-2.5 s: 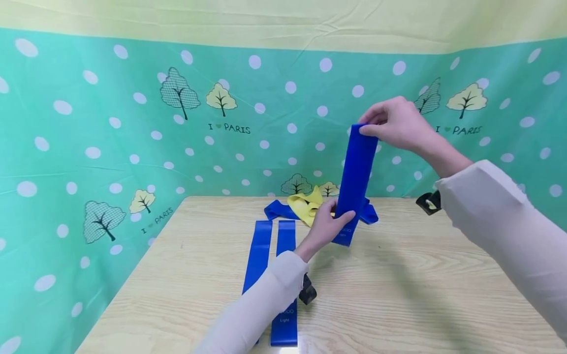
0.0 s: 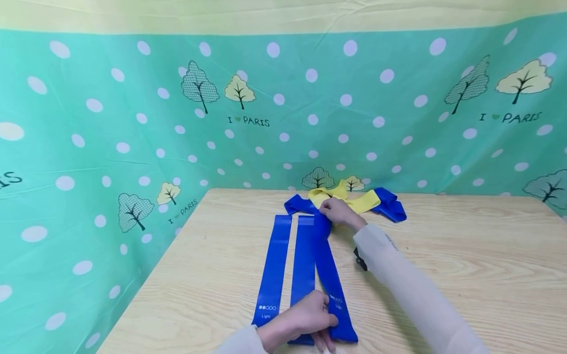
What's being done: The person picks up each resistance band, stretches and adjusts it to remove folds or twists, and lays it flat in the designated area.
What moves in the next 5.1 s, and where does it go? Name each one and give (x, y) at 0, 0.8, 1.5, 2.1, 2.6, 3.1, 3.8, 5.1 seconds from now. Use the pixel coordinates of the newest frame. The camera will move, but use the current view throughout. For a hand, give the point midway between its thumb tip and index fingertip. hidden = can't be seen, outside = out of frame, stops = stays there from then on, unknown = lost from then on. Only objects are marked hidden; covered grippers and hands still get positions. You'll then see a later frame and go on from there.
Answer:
yellow resistance band: (321, 195) (321, 195) (321, 195) (321, 195) (321, 195) (334, 195) (343, 187) (352, 208)
left hand: (336, 327) (336, 335) (328, 342) (324, 323) (324, 294) (327, 249) (336, 203) (344, 229)
right hand: (319, 213) (325, 215) (329, 210) (343, 214) (344, 222) (342, 198) (348, 172) (346, 209)

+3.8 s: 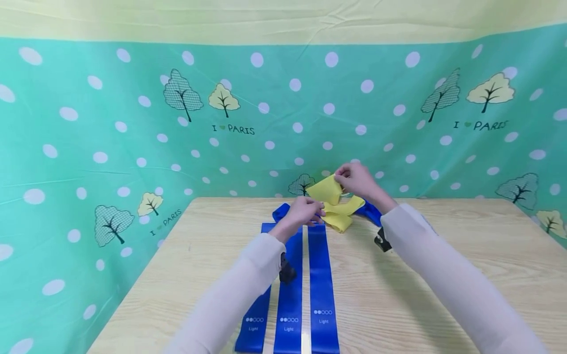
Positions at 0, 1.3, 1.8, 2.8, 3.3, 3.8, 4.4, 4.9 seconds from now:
yellow resistance band: (326, 193) (333, 212) (343, 223) (364, 254) (367, 275) (364, 285) (351, 279) (349, 279)
left hand: (322, 208) (331, 235) (341, 246) (365, 310) (368, 342) outside (362, 352) (361, 352)
right hand: (333, 178) (332, 215) (337, 200) (355, 199) (359, 209) (354, 224) (341, 214) (338, 214)

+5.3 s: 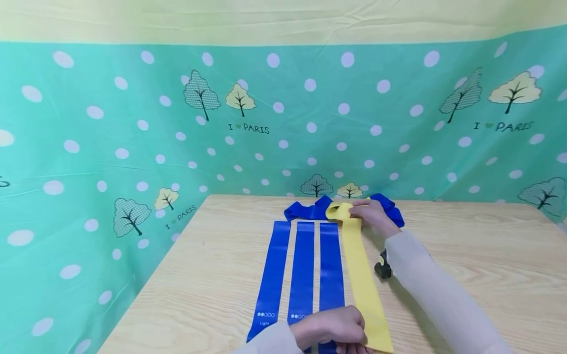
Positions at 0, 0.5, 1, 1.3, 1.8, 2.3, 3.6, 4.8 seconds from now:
yellow resistance band: (338, 209) (338, 209) (345, 207) (345, 204) (341, 200) (338, 212) (355, 232) (378, 251)
right hand: (350, 208) (348, 209) (355, 215) (351, 208) (348, 203) (342, 207) (345, 203) (367, 195)

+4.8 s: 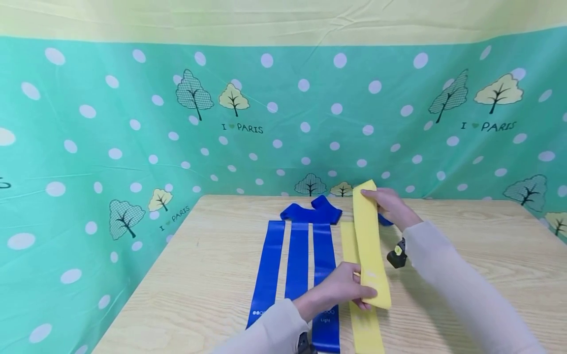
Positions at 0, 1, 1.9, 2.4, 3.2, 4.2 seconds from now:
yellow resistance band: (369, 248) (387, 279) (387, 281) (388, 281) (393, 290) (393, 290)
blue resistance band: (313, 213) (313, 213) (313, 213) (313, 213) (313, 213) (334, 195)
left hand: (376, 292) (401, 344) outside outside (369, 309) (326, 220)
right hand: (359, 193) (373, 221) (373, 221) (374, 213) (337, 215) (337, 181)

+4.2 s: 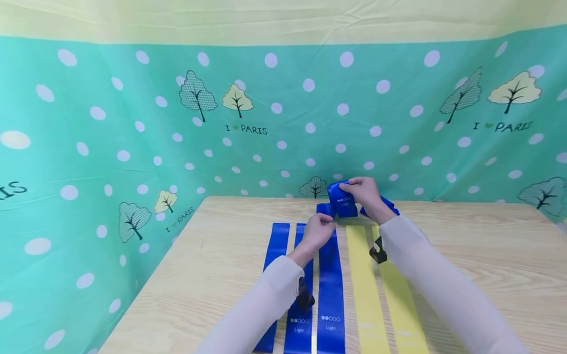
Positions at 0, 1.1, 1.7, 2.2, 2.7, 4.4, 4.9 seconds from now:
blue resistance band: (339, 202) (353, 213) (363, 226) (375, 236) (395, 251) (434, 288) (433, 290)
left hand: (331, 223) (344, 220) (364, 241) (378, 261) (397, 290) unknown
right hand: (343, 184) (354, 194) (359, 202) (369, 195) (392, 196) (417, 230) (407, 225)

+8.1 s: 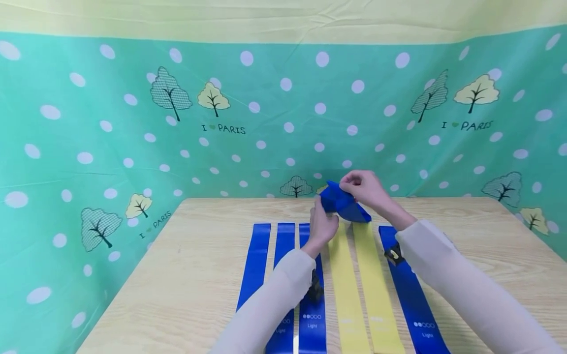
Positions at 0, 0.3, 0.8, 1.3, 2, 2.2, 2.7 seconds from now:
blue resistance band: (343, 203) (341, 195) (343, 207) (342, 208) (339, 223) (341, 226) (348, 234)
left hand: (324, 205) (315, 189) (308, 190) (330, 220) (350, 235) (347, 243) (368, 266)
right hand: (339, 185) (342, 178) (344, 193) (341, 188) (353, 219) (362, 239) (366, 245)

